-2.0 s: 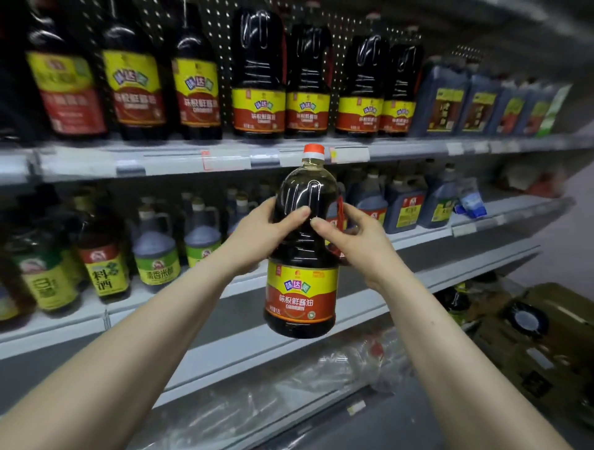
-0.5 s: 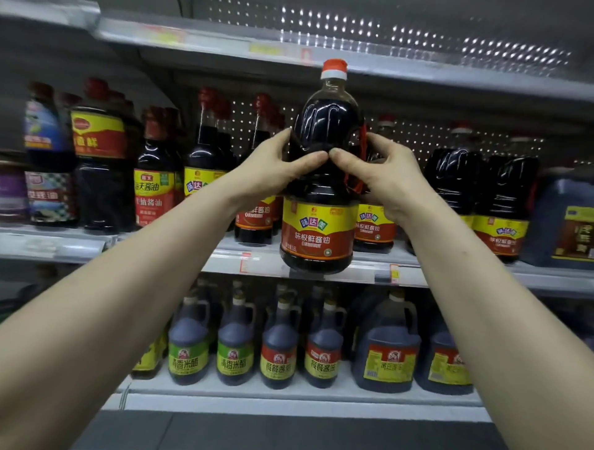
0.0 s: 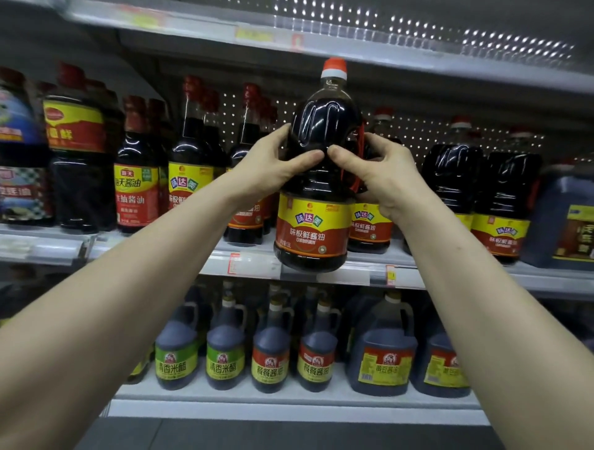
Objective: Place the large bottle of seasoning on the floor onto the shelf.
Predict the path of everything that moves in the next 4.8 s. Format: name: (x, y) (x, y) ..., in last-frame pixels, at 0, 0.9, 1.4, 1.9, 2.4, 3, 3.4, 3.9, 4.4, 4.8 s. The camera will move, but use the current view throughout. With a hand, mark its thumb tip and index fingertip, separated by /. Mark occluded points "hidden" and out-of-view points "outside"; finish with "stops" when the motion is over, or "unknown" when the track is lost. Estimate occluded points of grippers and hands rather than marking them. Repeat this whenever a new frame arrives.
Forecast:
large soy sauce bottle with red cap: (320, 174) (317, 174) (319, 173) (317, 173) (314, 175) (314, 175) (311, 179) (311, 177) stops
left hand: (319, 155)/(315, 133) (316, 156)/(309, 131) (323, 207)/(302, 166) (320, 205)/(295, 164) (316, 202)/(289, 165) (313, 204)/(292, 167) (312, 206)/(293, 170) (313, 208)/(294, 173) (311, 229)/(297, 190) (326, 301)/(324, 253)
right hand: (327, 146)/(348, 135) (322, 147)/(345, 136) (328, 171)/(339, 154) (319, 196)/(331, 177) (315, 194)/(327, 175) (314, 193)/(325, 175) (314, 196)/(324, 176) (314, 197)/(325, 180) (326, 225)/(340, 203) (348, 292)/(376, 260)

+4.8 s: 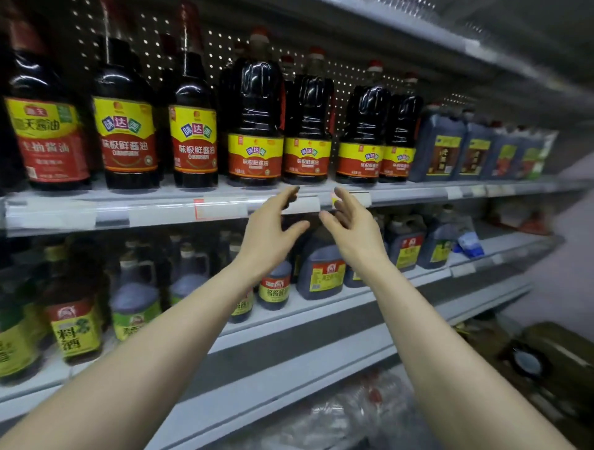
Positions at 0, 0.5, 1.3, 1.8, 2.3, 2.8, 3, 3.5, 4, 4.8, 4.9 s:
left hand: (307, 222)/(298, 184) (389, 307)/(379, 264) outside/(442, 437) outside outside outside outside outside outside outside outside
right hand: (322, 212)/(336, 185) (403, 300)/(416, 268) outside outside outside outside outside outside outside outside outside

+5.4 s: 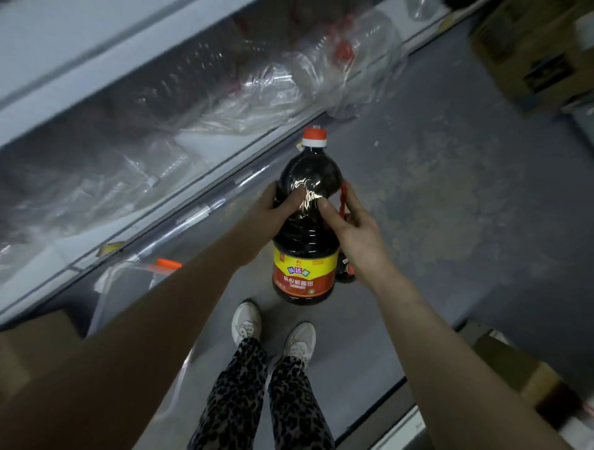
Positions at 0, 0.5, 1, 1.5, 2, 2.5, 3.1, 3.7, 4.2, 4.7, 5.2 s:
large soy sauce bottle with red cap: (307, 223) (350, 195) hidden hidden hidden hidden hidden hidden hidden hidden hidden
left hand: (306, 191)/(304, 183) (328, 86)/(314, 72) unknown
right hand: (318, 202)/(338, 174) (392, 107)/(431, 18) unknown

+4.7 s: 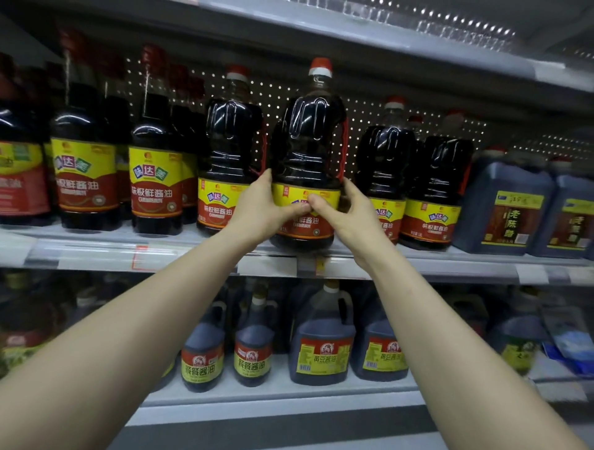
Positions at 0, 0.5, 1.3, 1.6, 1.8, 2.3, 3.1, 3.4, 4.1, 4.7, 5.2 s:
large soy sauce bottle with red cap: (310, 162) (308, 162) (303, 163) (306, 168) (306, 168) (306, 167) (303, 174) (303, 174) hidden hidden hidden
left hand: (310, 206)/(286, 172) (310, 203)/(288, 173) (305, 199)/(271, 159) (305, 203)/(276, 161) (305, 203)/(276, 161) (304, 212)/(276, 164) (385, 276)/(366, 225) (443, 384)/(421, 310) outside outside outside
right hand: (309, 194)/(325, 174) (308, 191)/(321, 172) (303, 190)/(318, 172) (305, 195)/(319, 176) (305, 196)/(319, 179) (311, 204)/(328, 184) (403, 268)/(430, 230) (480, 367)/(505, 315) outside outside outside

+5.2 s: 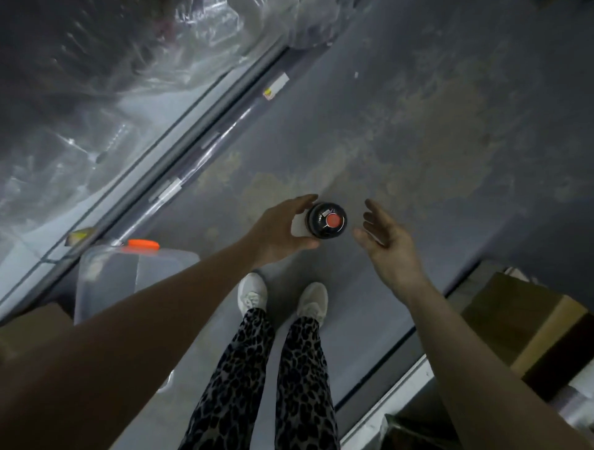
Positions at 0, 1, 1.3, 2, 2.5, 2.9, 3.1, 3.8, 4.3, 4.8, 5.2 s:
large soy sauce bottle with red cap: (327, 220) (327, 218) (327, 205) (331, 187) (317, 223) (326, 222) (334, 218) (372, 263) hidden hidden hidden
left hand: (316, 245)/(313, 194) (318, 231)/(316, 200) (323, 212)/(320, 187) (328, 185)/(326, 171) (315, 212)/(314, 210) (331, 197)/(316, 197) (341, 186)/(322, 189) unknown
right hand: (354, 231)/(366, 201) (331, 226)/(338, 211) (335, 203)/(338, 193) (337, 188)/(346, 174) (326, 214)/(333, 201) (342, 203)/(349, 188) (350, 193)/(361, 176) (447, 182)/(462, 142) unknown

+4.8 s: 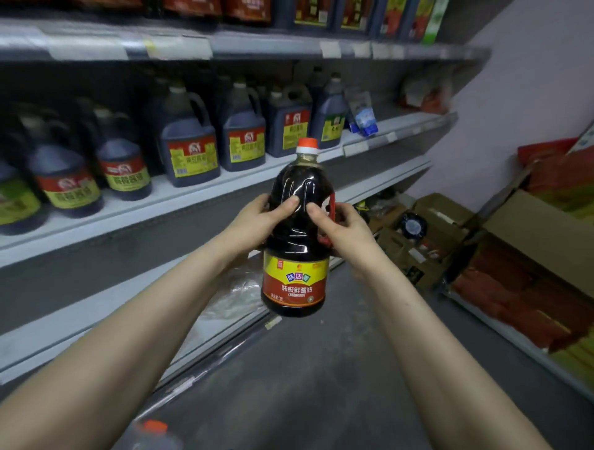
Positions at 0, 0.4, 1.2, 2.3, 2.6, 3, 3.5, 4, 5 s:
large soy sauce bottle with red cap: (299, 234) (267, 148) (233, 30) outside outside outside outside outside outside
left hand: (296, 196)/(288, 195) (264, 99)/(261, 105) outside outside outside outside outside outside outside
right hand: (308, 205)/(320, 204) (275, 112)/(292, 116) outside outside outside outside outside outside outside

